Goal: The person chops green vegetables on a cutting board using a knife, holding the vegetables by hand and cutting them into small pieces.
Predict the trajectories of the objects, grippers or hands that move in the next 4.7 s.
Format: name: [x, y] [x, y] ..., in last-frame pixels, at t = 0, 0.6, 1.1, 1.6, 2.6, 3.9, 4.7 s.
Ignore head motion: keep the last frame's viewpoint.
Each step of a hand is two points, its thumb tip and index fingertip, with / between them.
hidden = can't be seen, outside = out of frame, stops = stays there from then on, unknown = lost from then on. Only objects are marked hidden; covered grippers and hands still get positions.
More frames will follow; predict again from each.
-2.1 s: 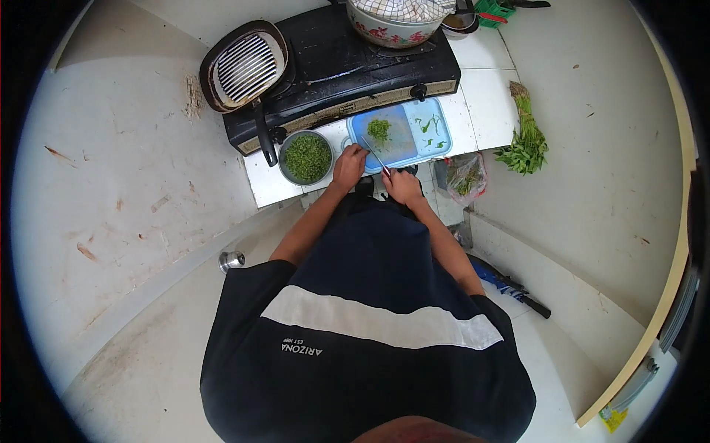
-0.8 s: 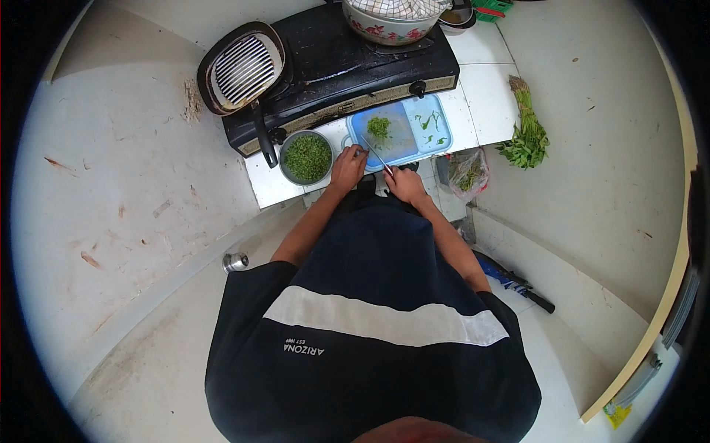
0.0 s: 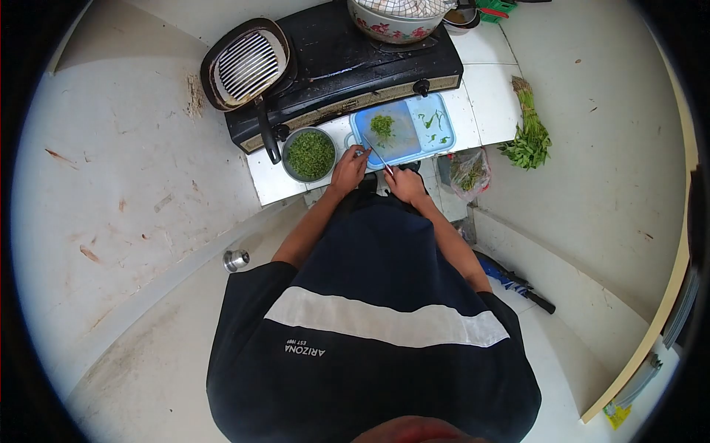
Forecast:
left hand: [365, 162]/[370, 152] [362, 163]/[369, 151] [362, 165]/[369, 150] [367, 168]/[370, 149] [363, 168]/[368, 153] [372, 159]/[374, 142] [353, 147]/[364, 144]
right hand: [385, 173]/[395, 177] [382, 172]/[393, 175] [383, 174]/[394, 178] [385, 174]/[394, 179] [382, 174]/[392, 178] [391, 164]/[402, 167] [403, 167]/[414, 163]

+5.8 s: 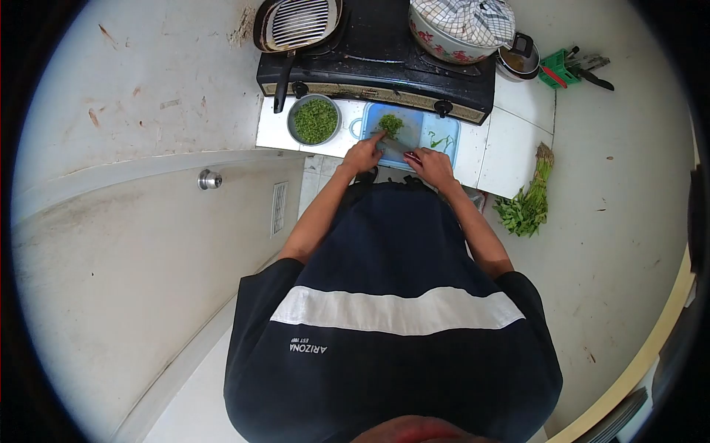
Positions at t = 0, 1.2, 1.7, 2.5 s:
left hand: [379, 152]/[386, 130] [374, 157]/[375, 135] [373, 155]/[380, 131] [342, 113]/[376, 124]
right hand: [407, 160]/[415, 157] [415, 146]/[422, 140] [410, 147]/[419, 147] [403, 149]/[412, 151]

